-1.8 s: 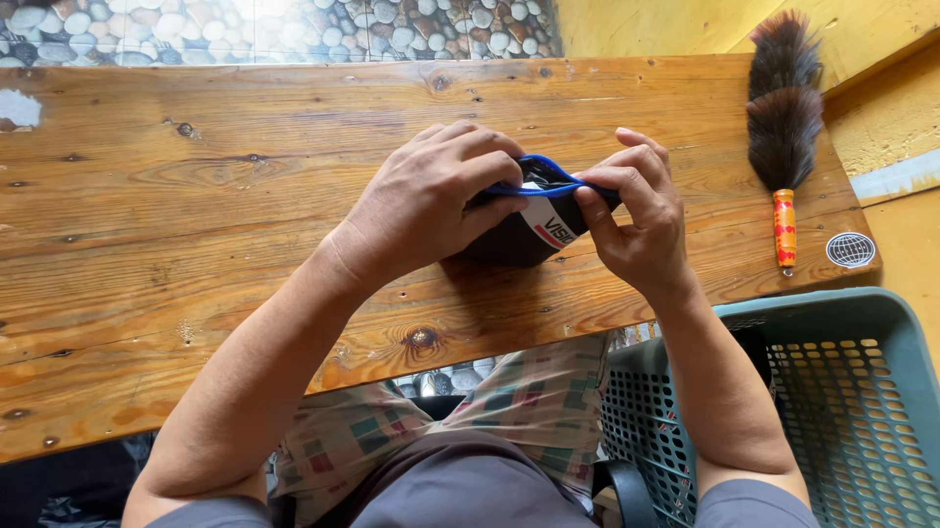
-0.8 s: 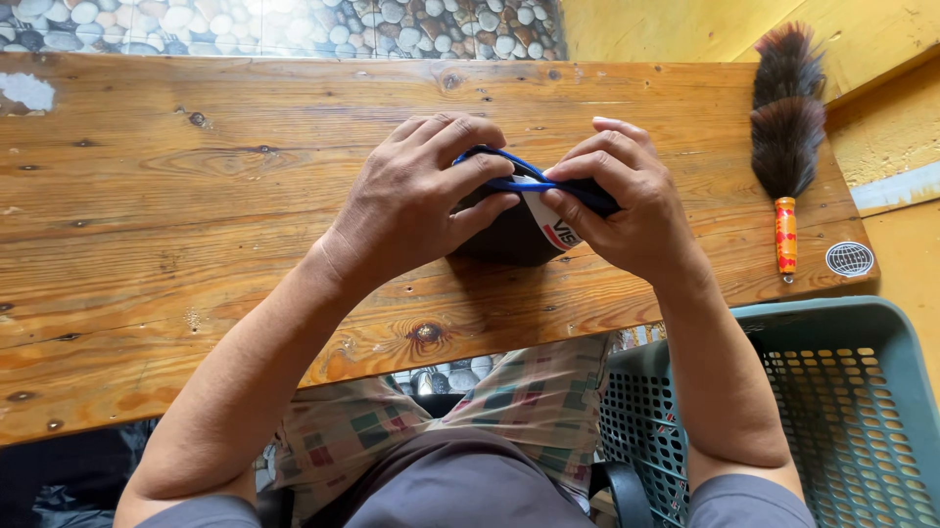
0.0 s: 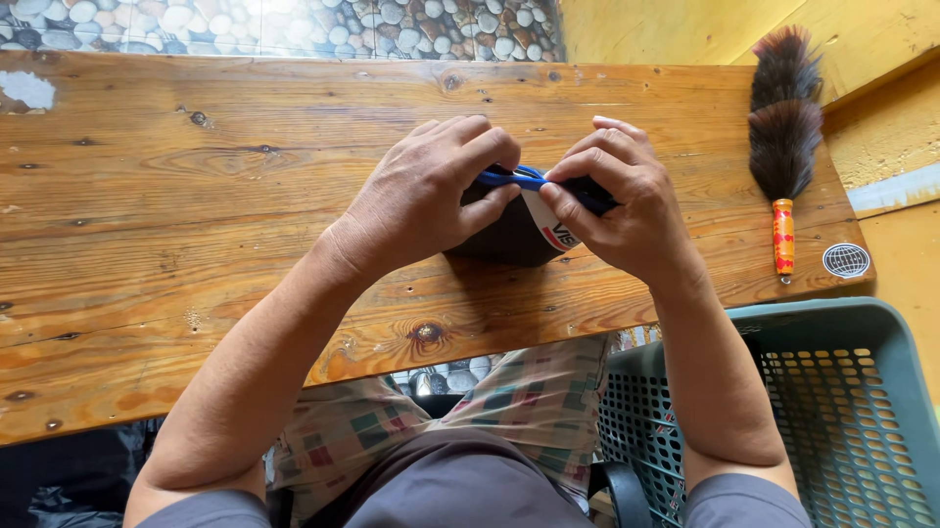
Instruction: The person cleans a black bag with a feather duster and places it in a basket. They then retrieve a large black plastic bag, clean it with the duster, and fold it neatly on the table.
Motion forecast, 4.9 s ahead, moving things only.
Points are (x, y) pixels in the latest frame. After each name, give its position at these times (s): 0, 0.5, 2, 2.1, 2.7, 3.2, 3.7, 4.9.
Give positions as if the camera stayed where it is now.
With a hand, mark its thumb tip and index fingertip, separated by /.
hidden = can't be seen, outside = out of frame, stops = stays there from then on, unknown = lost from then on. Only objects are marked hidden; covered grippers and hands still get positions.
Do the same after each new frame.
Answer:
black zippered pouch with VISION label: (521, 220) (519, 220) (506, 208) (508, 208) (509, 213) (499, 222) (501, 222) (501, 243)
left hand: (515, 191)/(506, 165) (516, 188)/(510, 177) (486, 249)/(477, 184) (498, 243)/(487, 181) (504, 195)/(490, 140) (503, 185)/(470, 166) (496, 184)/(489, 165) (495, 193)/(490, 177)
right hand: (543, 188)/(552, 183) (544, 189)/(549, 182) (524, 168)/(534, 171) (525, 166)/(533, 166) (527, 170)/(536, 166) (522, 174)/(530, 172) (525, 178)/(532, 176) (456, 188)/(457, 183)

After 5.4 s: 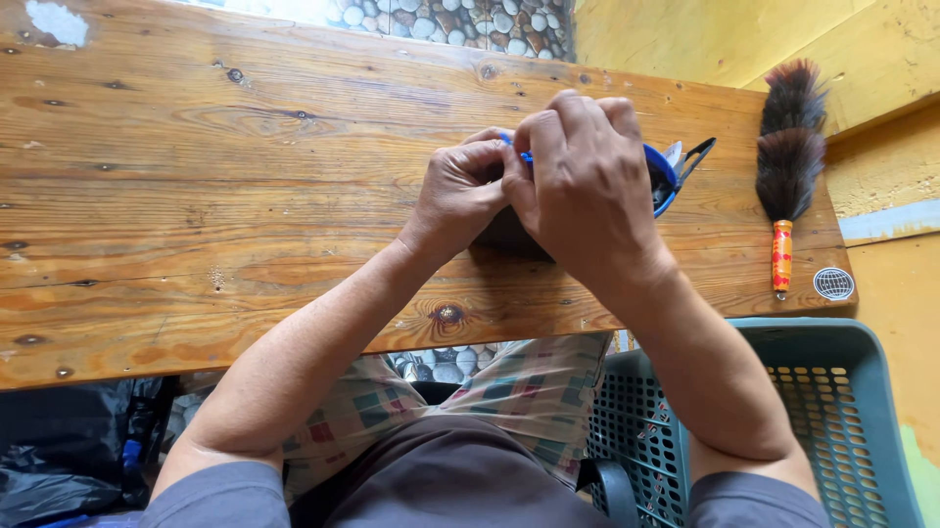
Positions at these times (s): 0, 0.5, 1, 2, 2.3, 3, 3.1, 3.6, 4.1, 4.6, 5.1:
black zippered pouch with VISION label: (521, 232) (526, 215) (531, 190) (556, 210) (554, 214) (560, 219) (560, 219) (558, 218) (562, 224) (560, 222) (555, 222)
left hand: (532, 168)/(526, 183) (532, 167)/(534, 140) (509, 135)/(508, 128) (555, 202)/(542, 180) (552, 206)/(536, 191) (570, 211)/(590, 168) (567, 214)/(589, 167) (559, 199)/(566, 177) (566, 203)/(552, 198) (567, 210)/(574, 190) (570, 207)/(555, 198)
right hand: (502, 143)/(528, 147) (566, 139)/(581, 146) (593, 205)/(608, 157) (577, 211)/(587, 172) (574, 207)/(584, 191) (576, 205)/(585, 196) (576, 207)/(585, 198) (576, 203)/(598, 179) (585, 200)/(594, 199) (586, 198)/(593, 204) (578, 217)/(588, 196)

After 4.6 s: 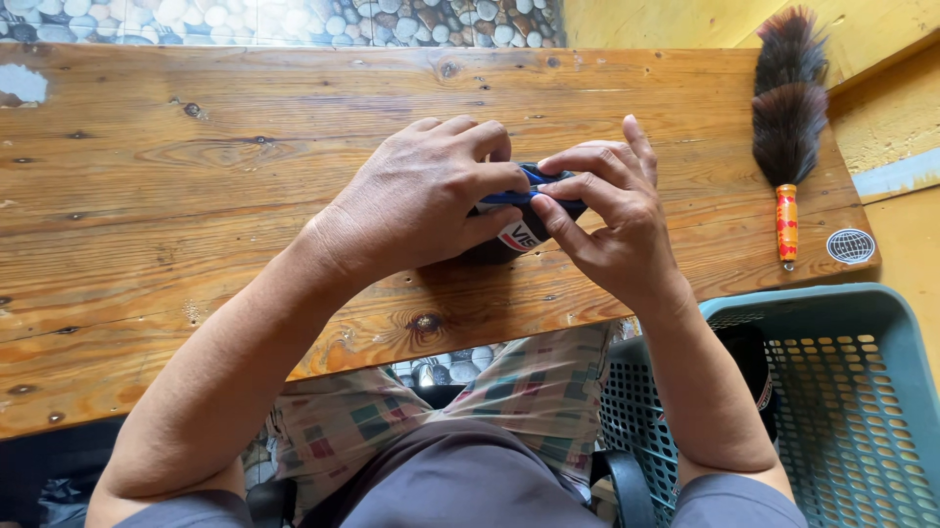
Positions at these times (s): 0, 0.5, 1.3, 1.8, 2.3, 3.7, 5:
left hand: (516, 214)/(521, 192) (521, 210)/(506, 201) (518, 212)/(515, 191) (518, 206)/(507, 189) (502, 209)/(490, 178) (486, 208)/(478, 176) (507, 217)/(487, 196)
right hand: (535, 199)/(544, 204) (530, 220)/(538, 197) (532, 209)/(539, 199) (533, 204)/(547, 168) (533, 201)/(546, 176) (510, 208)/(521, 191) (514, 213)/(511, 192)

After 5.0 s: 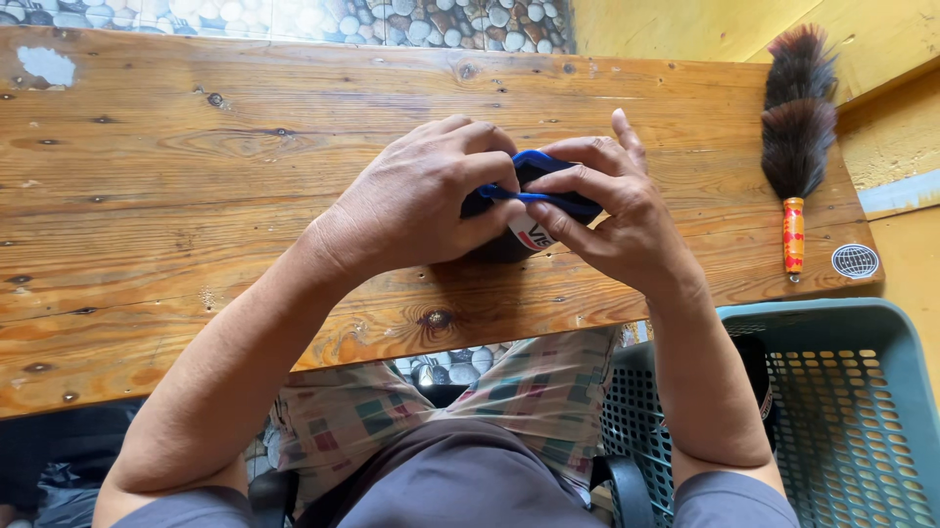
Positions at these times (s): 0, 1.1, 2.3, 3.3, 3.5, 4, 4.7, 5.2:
black zippered pouch with VISION label: (517, 221) (513, 217) (509, 220) (499, 211) (501, 212) (498, 211) (513, 211) (528, 211)
left hand: (530, 214)/(510, 193) (508, 188)/(521, 158) (513, 193)/(495, 170) (455, 164)/(465, 152) (450, 156)/(461, 158) (461, 130)/(476, 144) (511, 159)/(519, 146) (523, 174)/(528, 162)
right hand: (534, 212)/(532, 192) (527, 188)/(530, 167) (513, 185)/(512, 169) (515, 176)/(513, 163) (515, 177)/(514, 164) (514, 178)/(515, 163) (524, 180)/(555, 139) (557, 209)/(566, 190)

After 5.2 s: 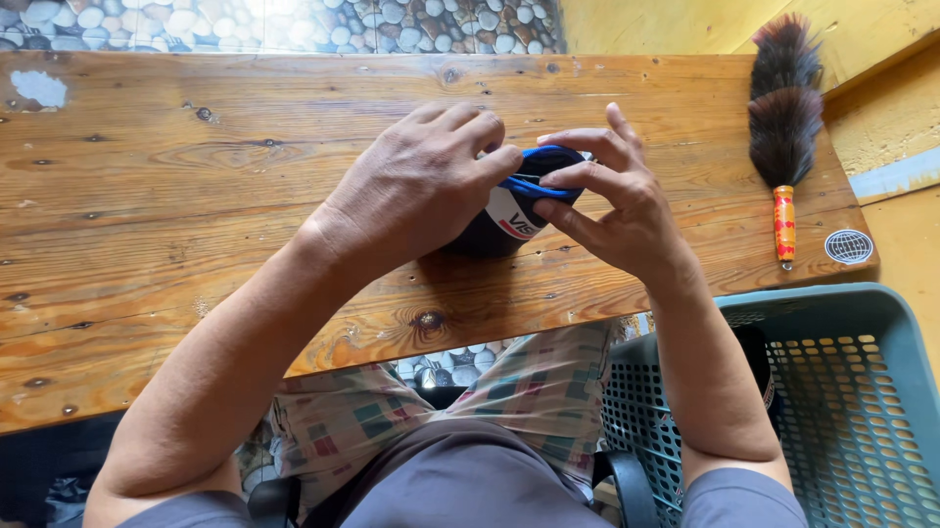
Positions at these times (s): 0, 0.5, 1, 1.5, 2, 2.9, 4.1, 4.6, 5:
black zippered pouch with VISION label: (508, 210) (510, 206) (506, 208) (504, 213) (505, 219) (552, 146) stops
feather duster with orange handle: (784, 136) (784, 136) (784, 136) (784, 136) (784, 136) (784, 136) (648, 110) (683, 146) (625, 65)
left hand: (500, 174)/(504, 161) (489, 171)/(492, 163) (489, 160)/(508, 149) (503, 153)/(533, 154) (531, 142)/(547, 154) (539, 205)/(528, 134) (535, 193)/(485, 122) (536, 197)/(490, 130) (545, 146)/(473, 102)
right hand: (538, 207)/(545, 188) (536, 196)/(535, 176) (533, 186)/(541, 175) (531, 186)/(547, 169) (531, 187)/(570, 129) (612, 154)/(615, 148) (690, 233)/(689, 195) (701, 226)/(711, 206) (608, 140)/(619, 144)

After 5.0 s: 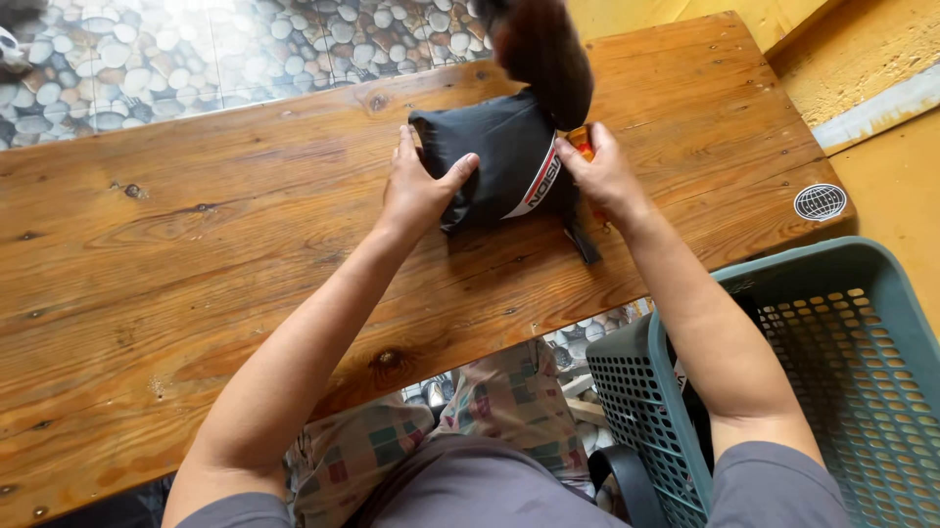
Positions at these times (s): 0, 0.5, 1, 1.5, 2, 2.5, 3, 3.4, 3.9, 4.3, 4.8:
black zippered pouch with VISION label: (493, 161) (498, 197) (493, 213) (495, 195) (499, 203) (432, 157) (435, 157) (444, 175) (441, 178) (422, 188) (425, 188)
feather duster with orange handle: (546, 62) (606, 111) (563, 215) (511, 232) (644, 172) (573, 176) (521, 267) (678, 102) (670, 107) stops
left hand: (477, 160)/(402, 125) (442, 221)/(469, 176) (440, 237)/(467, 214) (419, 263)/(447, 229) (439, 237)/(462, 193) (395, 151)/(382, 151) (365, 149)/(390, 145) (386, 163)/(398, 157) (382, 159)/(387, 153) (360, 149)/(366, 166) (368, 153)/(365, 162)
right hand: (547, 140)/(561, 140) (654, 211)/(654, 176) (651, 294)/(640, 258) (636, 309)/(613, 274) (677, 264)/(675, 233) (616, 301)/(612, 255) (602, 317)/(574, 298) (693, 181)/(712, 155) (534, 122)/(509, 105) (446, 146)/(446, 148) (468, 141)/(464, 147)

